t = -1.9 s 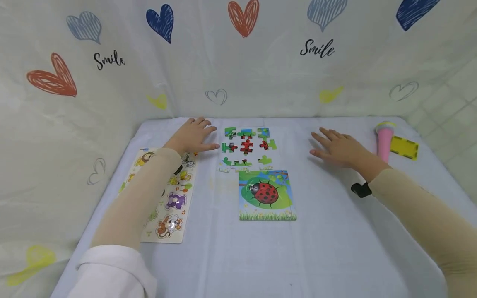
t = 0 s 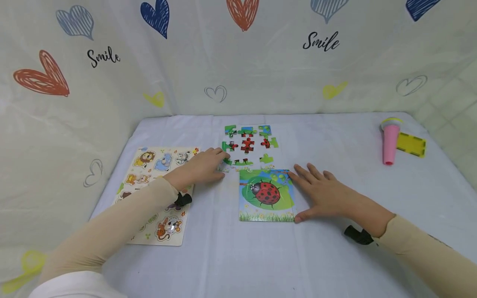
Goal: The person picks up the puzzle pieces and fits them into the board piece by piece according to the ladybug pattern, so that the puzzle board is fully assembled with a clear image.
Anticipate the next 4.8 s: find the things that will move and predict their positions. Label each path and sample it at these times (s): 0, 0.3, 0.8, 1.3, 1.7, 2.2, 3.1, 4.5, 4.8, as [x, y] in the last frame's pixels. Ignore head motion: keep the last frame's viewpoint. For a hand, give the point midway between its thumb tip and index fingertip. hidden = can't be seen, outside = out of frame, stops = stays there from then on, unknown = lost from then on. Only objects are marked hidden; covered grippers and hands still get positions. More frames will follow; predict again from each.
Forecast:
green and white corner puzzle piece: [226, 166] [226, 166] [224, 166] [221, 166] [226, 173] [238, 182] [251, 198] [249, 209] [250, 209]
left hand: [233, 165] [233, 165] [229, 167] [225, 168] [231, 176] [241, 185] [258, 200] [257, 212] [257, 212]

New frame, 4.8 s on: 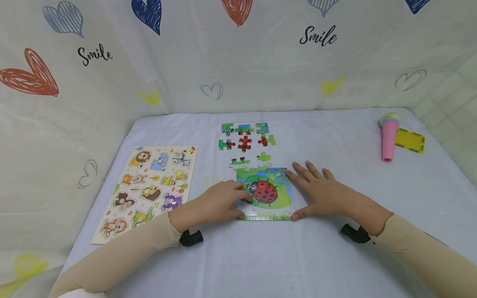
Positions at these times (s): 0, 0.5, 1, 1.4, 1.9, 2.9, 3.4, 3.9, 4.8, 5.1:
green and white edge puzzle piece with ladybug legs: [240, 161] [240, 161] [240, 161] [240, 161] [240, 161] [241, 166] [237, 163] [232, 161] [267, 193] [267, 203]
left hand: [255, 212] [253, 206] [245, 181] [239, 169] [240, 160] [243, 168] [236, 165] [233, 163] [262, 198] [264, 206]

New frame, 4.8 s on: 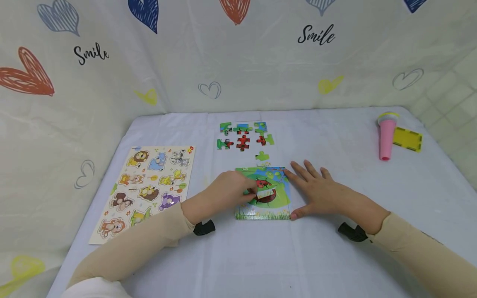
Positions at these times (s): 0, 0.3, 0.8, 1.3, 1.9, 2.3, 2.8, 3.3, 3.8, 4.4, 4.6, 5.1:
green and white edge puzzle piece with ladybug legs: [265, 192] [266, 203] [264, 208] stops
left hand: [260, 197] [263, 206] [259, 209] [255, 212] [262, 218] [263, 220] [259, 225] [249, 231] [262, 175] [269, 155] [269, 156] [275, 155]

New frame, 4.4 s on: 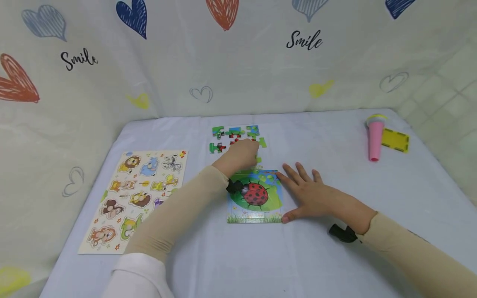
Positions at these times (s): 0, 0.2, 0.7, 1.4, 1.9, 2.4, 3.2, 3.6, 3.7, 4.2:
light green corner puzzle piece: [258, 162] [258, 163] [260, 164] [275, 193] [275, 203] [274, 209] stops
left hand: [261, 158] [261, 158] [266, 157] [281, 187] [282, 200] [282, 201] [274, 212] [272, 215] [272, 216] [268, 219]

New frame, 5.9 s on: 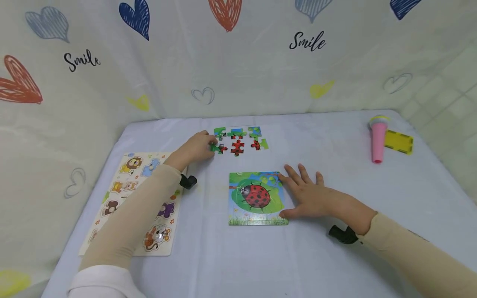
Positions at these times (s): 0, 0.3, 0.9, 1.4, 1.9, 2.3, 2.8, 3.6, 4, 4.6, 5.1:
green puzzle piece with ladybug head: [218, 148] [219, 152] [234, 167] [246, 202] [246, 206] [243, 197] stops
left hand: [221, 148] [221, 153] [237, 171] [254, 204] [248, 211] [249, 203] [251, 204] [248, 199] [247, 199] [251, 201] [250, 203]

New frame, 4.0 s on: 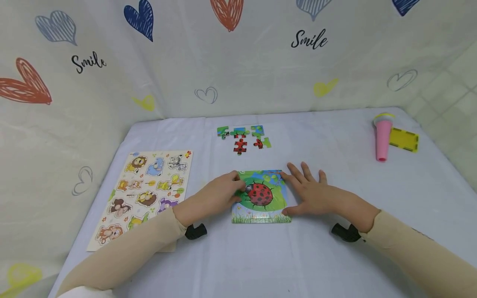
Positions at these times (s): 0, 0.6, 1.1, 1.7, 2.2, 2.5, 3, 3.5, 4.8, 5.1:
red black-spotted puzzle piece: [240, 146] [240, 146] [240, 146] [240, 146] [240, 146] [240, 146] [244, 156] [259, 187] [258, 197] [261, 195]
left hand: [250, 198] [254, 199] [253, 201] [246, 203] [248, 158] [247, 147] [251, 158] [261, 192] [269, 202] [270, 199]

